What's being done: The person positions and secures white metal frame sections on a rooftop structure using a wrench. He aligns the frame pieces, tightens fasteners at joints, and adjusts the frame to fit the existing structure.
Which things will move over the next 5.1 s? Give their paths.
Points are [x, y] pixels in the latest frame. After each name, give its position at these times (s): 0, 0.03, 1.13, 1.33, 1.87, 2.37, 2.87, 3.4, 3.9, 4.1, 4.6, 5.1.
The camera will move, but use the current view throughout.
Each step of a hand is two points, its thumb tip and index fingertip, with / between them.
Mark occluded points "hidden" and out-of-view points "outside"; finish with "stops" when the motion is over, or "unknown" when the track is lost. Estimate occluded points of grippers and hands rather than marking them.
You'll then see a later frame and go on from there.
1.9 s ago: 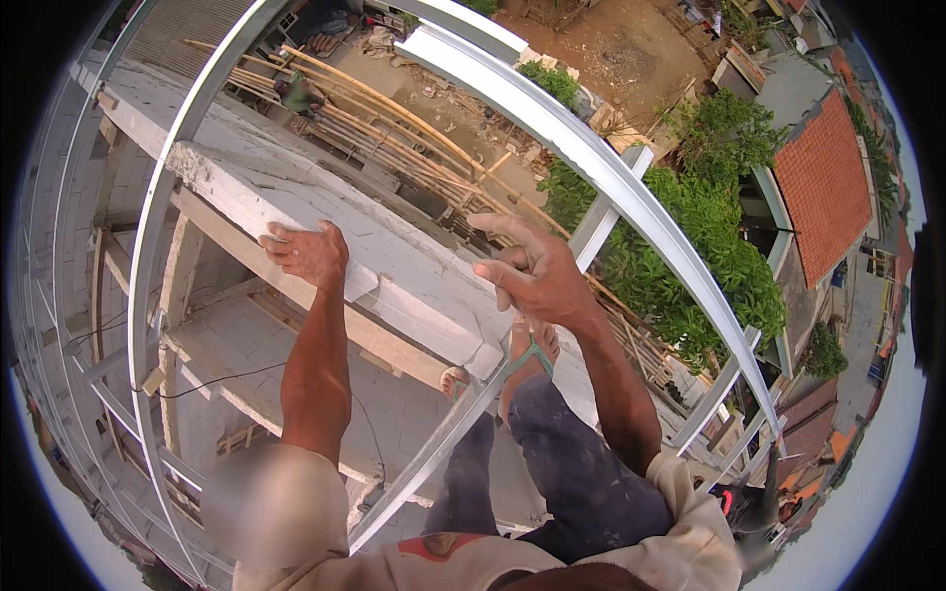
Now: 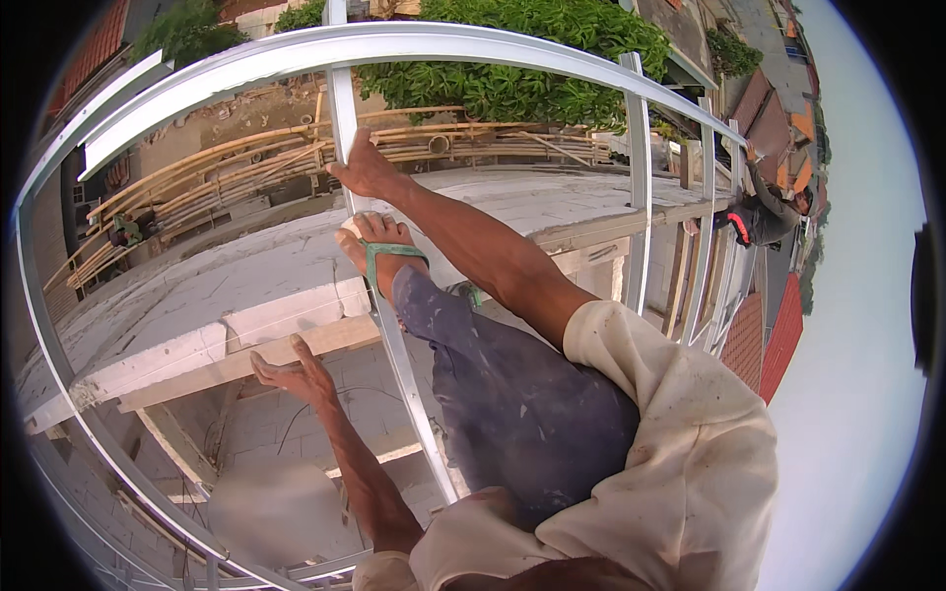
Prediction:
left hand: [296, 337]/[253, 351] [327, 335]/[281, 344] [420, 340]/[402, 328] [419, 342]/[402, 330] [418, 338]/[407, 335] [415, 327]/[404, 316] [408, 351]/[400, 342] [425, 335]/[411, 334] [513, 319]/[492, 316] [638, 266]/[630, 249] [675, 195]/[672, 188] [659, 187]/[654, 180]
right hand: [332, 169]/[366, 139] [334, 168]/[368, 139] [569, 366]/[568, 350] [575, 374]/[575, 360] [584, 374]/[584, 363] [599, 351]/[598, 342] [610, 345]/[607, 338] [625, 300]/[623, 288] [648, 321]/[645, 316] [650, 333]/[647, 328] [665, 285]/[662, 285] [609, 254]/[610, 260]

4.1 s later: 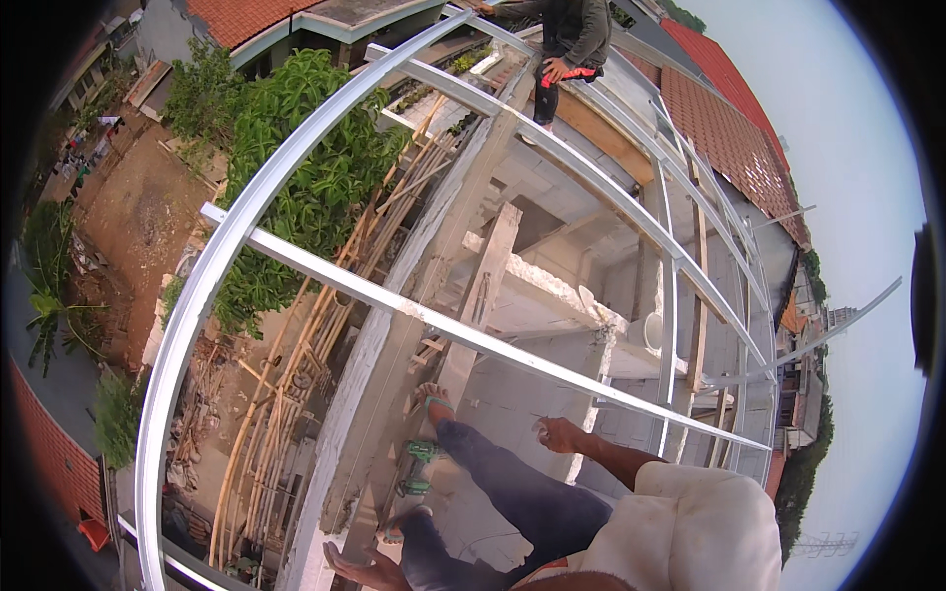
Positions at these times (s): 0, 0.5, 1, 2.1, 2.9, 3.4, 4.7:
blue-handled metal snips: [482, 295] [482, 295] [482, 295] [498, 295] [477, 339] [571, 492] hidden
left hand: [365, 540]/[336, 540] [388, 260]/[379, 255] [383, 256]/[373, 254] [384, 269]/[370, 273] [590, 521]/[570, 510] outside outside
right hand: [546, 445]/[541, 434] [529, 326]/[530, 324] [476, 309]/[487, 306] [488, 328]/[496, 320] [477, 372]/[480, 347] [593, 523]/[598, 500] outside

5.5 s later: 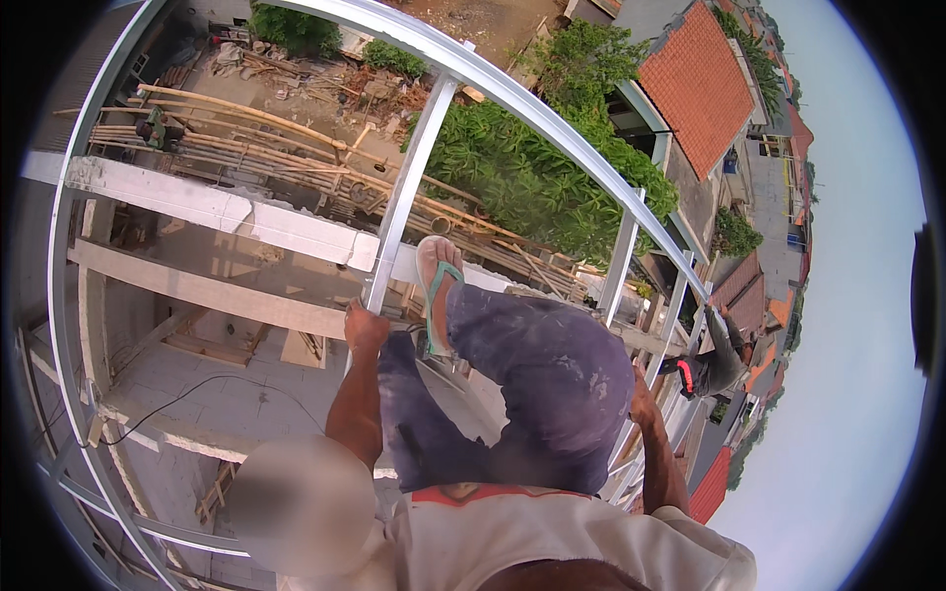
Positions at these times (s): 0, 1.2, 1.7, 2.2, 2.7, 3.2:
long white metal channel: [554, 129] [518, 58] [497, 47] [472, 60] [511, 61] [567, 108]
blue-handled metal snips: hidden [485, 114] [473, 92] [460, 101] [489, 88] [492, 142]
left hand: [380, 319]/[358, 303] [374, 13]/outside [377, 4]/outside [377, 16]/outside [389, 14]/outside [400, 44]/[423, 21]
right hand: [608, 363]/[601, 357] [489, 122]/[477, 118] [477, 97]/[467, 97] [463, 101]/[453, 100] [492, 91]/[483, 91] [497, 149]/[487, 147]

